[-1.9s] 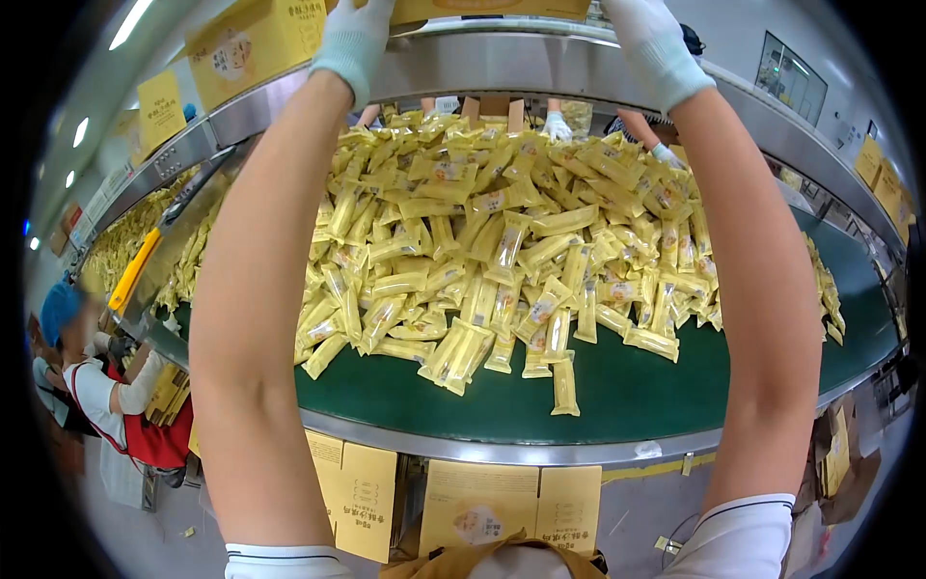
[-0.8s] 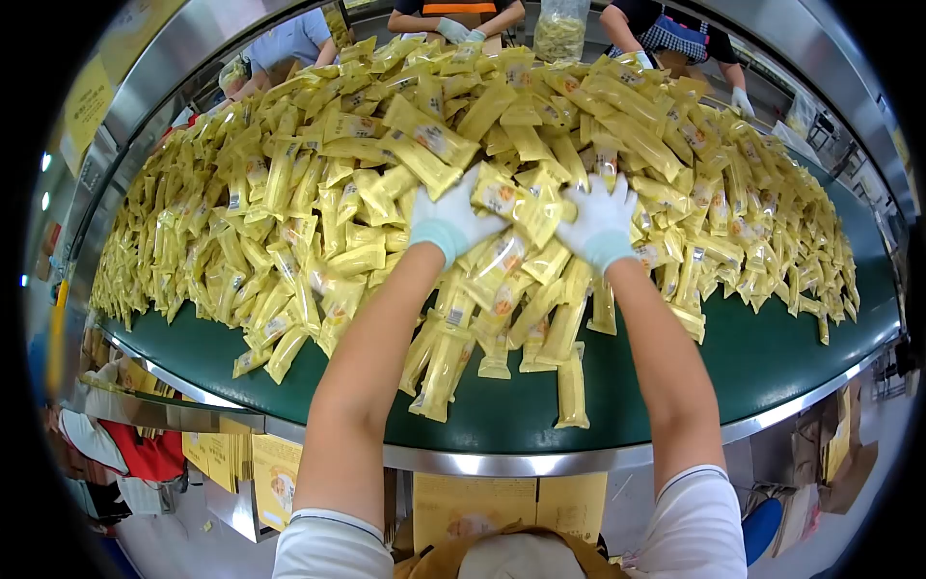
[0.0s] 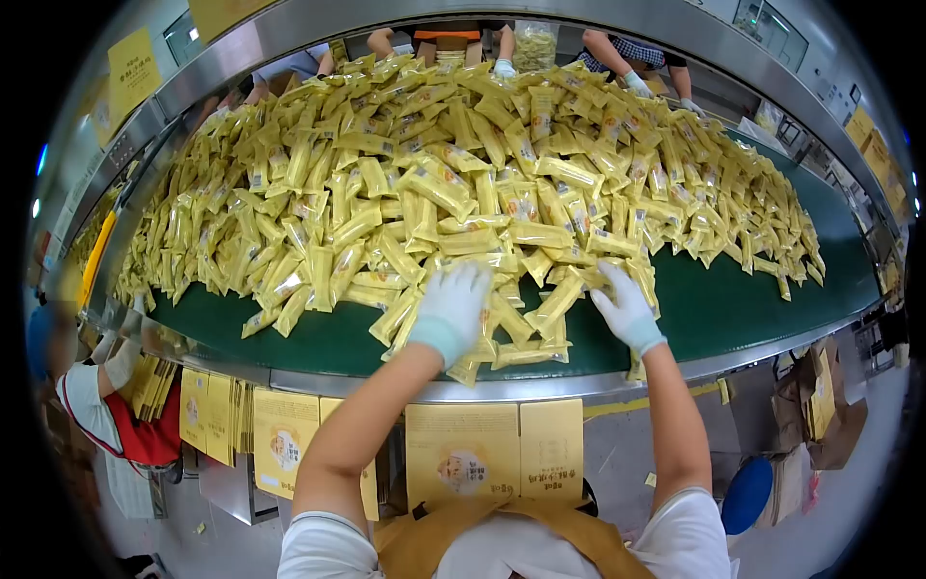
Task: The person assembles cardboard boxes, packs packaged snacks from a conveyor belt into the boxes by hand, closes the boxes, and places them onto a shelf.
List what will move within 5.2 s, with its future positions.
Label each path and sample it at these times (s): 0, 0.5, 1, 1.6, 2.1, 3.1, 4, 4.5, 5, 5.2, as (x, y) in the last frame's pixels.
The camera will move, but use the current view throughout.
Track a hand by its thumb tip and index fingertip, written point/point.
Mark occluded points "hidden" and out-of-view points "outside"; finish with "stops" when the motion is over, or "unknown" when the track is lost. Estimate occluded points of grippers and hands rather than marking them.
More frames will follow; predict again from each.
yellow cardboard box: (493, 455) (493, 455) (496, 454) (520, 462) (572, 470) (503, 479) (524, 458) (511, 477) (490, 469) (505, 473)
left hand: (481, 315)/(486, 270) (478, 379)/(459, 345) (442, 440)/(413, 417) (384, 479)/(418, 457) (479, 563)/(511, 545) (490, 480)/(483, 445) (447, 466)/(481, 444) (446, 448)/(479, 445) (451, 458)/(449, 448) (458, 470)/(451, 462)
right hand: (592, 297)/(600, 267) (590, 368)/(621, 339) (581, 418)/(599, 408) (650, 441)/(637, 413) (641, 446)/(653, 420) (542, 528)/(565, 453) (590, 465)/(601, 431) (557, 510)/(577, 470) (521, 497)/(548, 452) (544, 489)/(567, 451)

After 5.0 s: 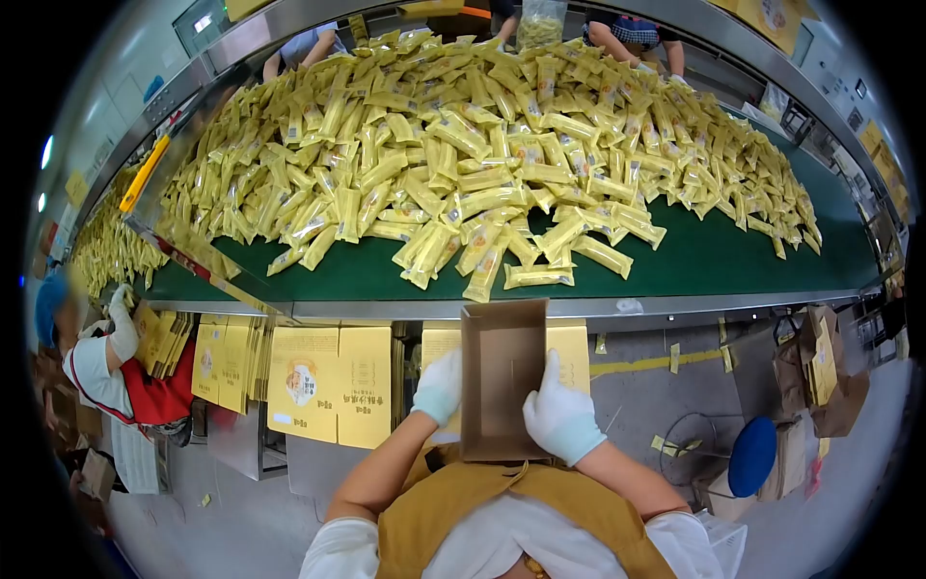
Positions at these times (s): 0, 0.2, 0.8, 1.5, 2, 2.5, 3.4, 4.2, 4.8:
bunch of yellow snack packs: hidden hidden hidden (477, 246) (438, 240) (472, 274) (450, 240) (447, 254) (429, 255)
bunch of yellow snack packs: hidden hidden hidden (565, 226) (551, 252) (575, 264) (597, 256) (626, 267) (641, 274)
left hand: (467, 370)/(465, 364) (475, 370)/(467, 368) (462, 326)/(452, 300) (500, 269)/(476, 252) (441, 258)/(426, 238) (466, 279)/(472, 257) (475, 263)/(449, 234) (466, 292)/(439, 252) (444, 276)/(410, 234)
right hand: (535, 397)/(559, 353) (557, 393)/(576, 357) (582, 316)/(586, 290) (551, 244)/(573, 229) (559, 269)/(559, 240) (581, 263)/(576, 252) (590, 280)/(612, 254) (619, 291)/(637, 258) (623, 303)/(671, 241)

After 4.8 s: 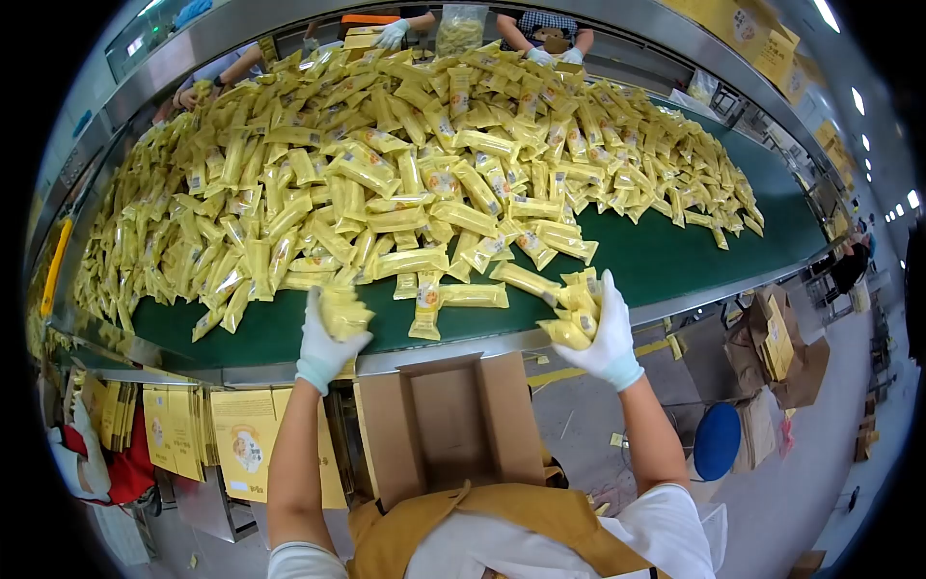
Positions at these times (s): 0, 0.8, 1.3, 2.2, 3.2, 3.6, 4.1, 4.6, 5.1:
bunch of yellow snack packs: (343, 311) (457, 411) (449, 400) stops
bunch of yellow snack packs: (574, 311) (442, 465) (441, 461) (455, 451) stops
bunch of yellow snack packs: hidden hidden hidden (423, 282) (397, 342) (391, 288) (381, 305) (384, 314) (380, 326)
bunch of yellow snack packs: hidden hidden hidden hidden (514, 250) (501, 263) (479, 306) (482, 302) (500, 307)
left hand: (361, 335)/(320, 290) (459, 429)/(463, 371) (459, 396)/(469, 363) (439, 305)/(423, 253) (398, 359)/(390, 330) (389, 300)/(395, 273) (376, 321)/(371, 293) (373, 333)/(371, 304) (392, 356)/(368, 296)
right hand: (556, 343)/(606, 273) (457, 480)/(431, 453) (454, 473)/(448, 453) (472, 278)/(483, 245) (505, 269)/(532, 258) (500, 288)/(512, 268) (495, 318)/(490, 295) (502, 312)/(495, 288) (505, 338)/(516, 276)

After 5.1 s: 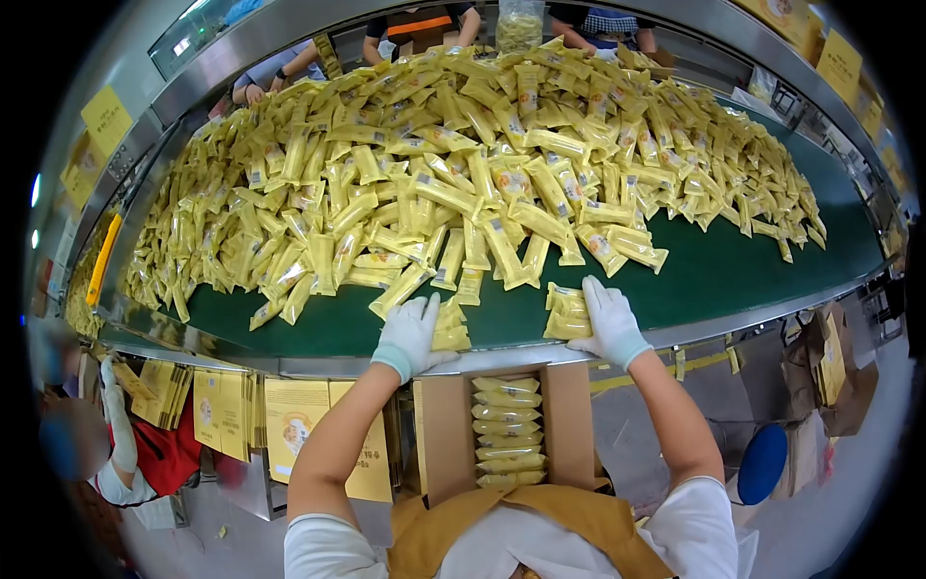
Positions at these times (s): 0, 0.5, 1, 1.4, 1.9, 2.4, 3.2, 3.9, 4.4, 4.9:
bunch of yellow snack packs: (446, 327) (440, 334) (429, 297) (432, 308) (430, 307) (431, 309) (418, 304) (502, 407) (519, 413) (519, 405)
bunch of yellow snack packs: (569, 314) (516, 270) (494, 270) (489, 273) (484, 277) (584, 307) (587, 302) (498, 470) (495, 469) (502, 470)
left hand: (456, 358)/(435, 296) (451, 363)/(421, 303) (444, 321)/(412, 287) (446, 342)/(415, 297) (446, 341)/(416, 297) (446, 340)/(416, 297) (441, 332)/(388, 280) (509, 463)/(487, 351) (521, 427)/(524, 376) (508, 431)/(521, 387)
right hand: (571, 346)/(586, 283) (493, 292)/(507, 255) (470, 281)/(484, 249) (461, 280)/(480, 256) (458, 291)/(470, 258) (588, 341)/(581, 293) (575, 340)/(602, 264) (512, 476)/(481, 440) (497, 490)/(487, 450) (514, 469)/(514, 447)

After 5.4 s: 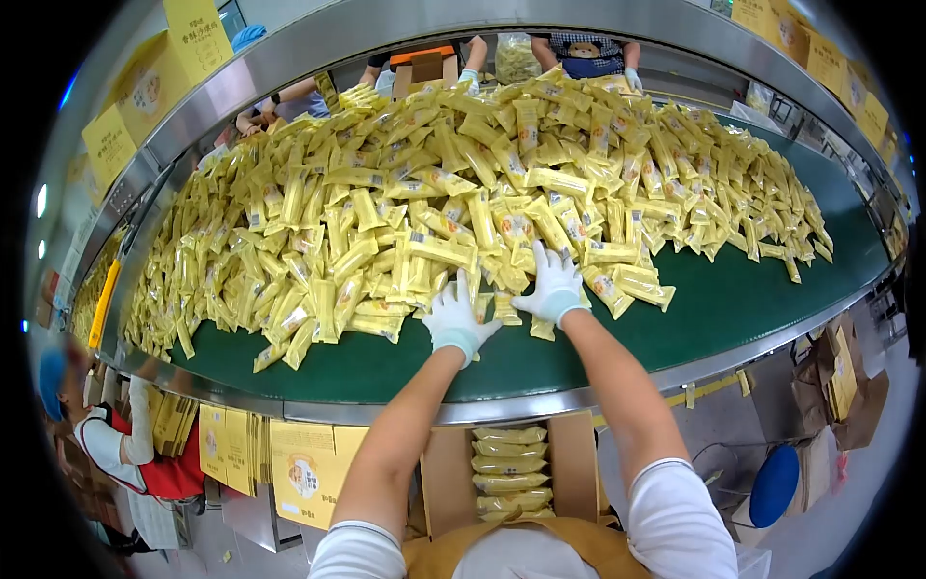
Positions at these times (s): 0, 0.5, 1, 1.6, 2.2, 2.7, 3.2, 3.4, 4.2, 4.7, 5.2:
yellow cardboard box: (511, 470) (511, 470) (511, 470) (511, 470) (511, 470) (511, 470) (511, 470) (511, 470) (509, 484) (557, 447) (673, 308)
bunch of yellow snack packs: hidden (470, 351) (458, 374) (425, 389) (460, 380) (437, 372) (496, 463) (516, 468) (505, 457) (587, 405) (687, 263)
bunch of yellow snack packs: hidden (554, 330) (542, 341) (460, 348) (549, 362) (557, 349) (497, 514) (505, 521) (524, 514) (533, 459) (582, 292)
left hand: (496, 325)/(457, 272) (473, 384)/(476, 337) (452, 393)/(450, 363) (419, 401)/(416, 381) (460, 402)/(448, 357) (440, 396)/(424, 354) (489, 484)/(481, 427) (512, 498)/(530, 461) (544, 537)/(536, 476) (461, 481)/(441, 444) (573, 359)/(517, 274)
right hand: (518, 300)/(543, 242) (561, 345)/(559, 310) (549, 363)/(559, 340) (486, 348)/(479, 341) (555, 386)/(556, 336) (555, 396)/(572, 318) (516, 532)/(486, 506) (515, 535)/(496, 508) (529, 429)/(547, 421) (628, 398)/(639, 397) (769, 331)/(739, 311)

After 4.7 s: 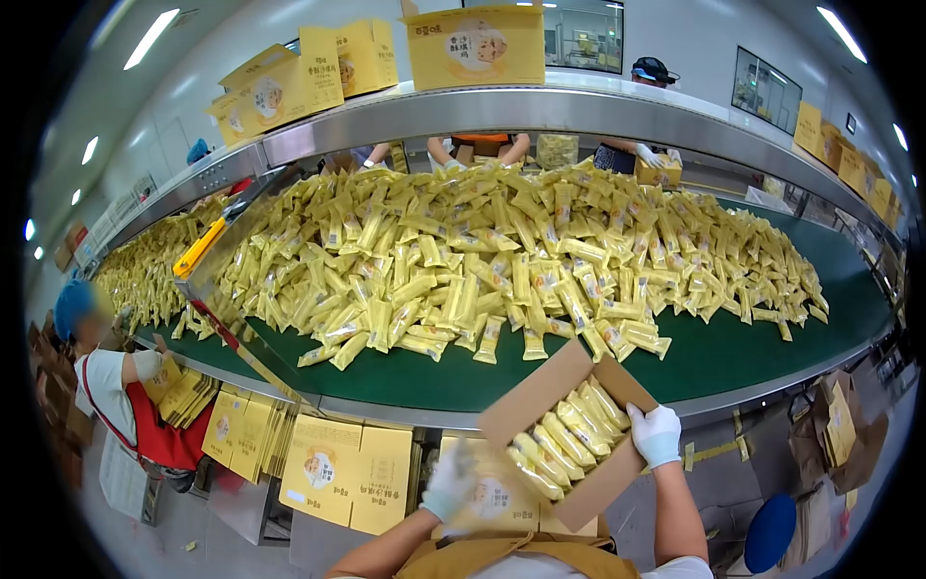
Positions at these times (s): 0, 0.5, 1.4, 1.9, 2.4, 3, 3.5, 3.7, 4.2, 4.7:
yellow cardboard box: (569, 436) (642, 288) (712, 183) (749, 108) stops
yellow cardboard box: (518, 499) (518, 499) (518, 499) (517, 490) (547, 478) (550, 490) (520, 483) (523, 481) (530, 450) (537, 495)
bunch of yellow snack packs: (593, 414) (664, 289) hidden hidden hidden hidden hidden hidden hidden hidden
bunch of yellow snack packs: (546, 459) (593, 306) hidden hidden hidden hidden hidden hidden hidden hidden
left hand: (480, 474)/(469, 439) (586, 345)/(551, 292) (636, 272)/(627, 248) (476, 462)/(439, 453) (454, 486)/(482, 484) (476, 547)/(478, 535) (512, 473)/(517, 455) (513, 465)/(508, 442) (501, 487)/(496, 408) (474, 477)/(505, 475)
right hand: (626, 407)/(636, 410) (732, 339)/(709, 329) (694, 176)/(704, 150) (582, 455)/(604, 453) (646, 452)/(643, 429) (606, 467)/(613, 454) (544, 528)/(550, 474) (544, 492)/(590, 431) (605, 443)/(605, 431) (589, 493)/(605, 463)

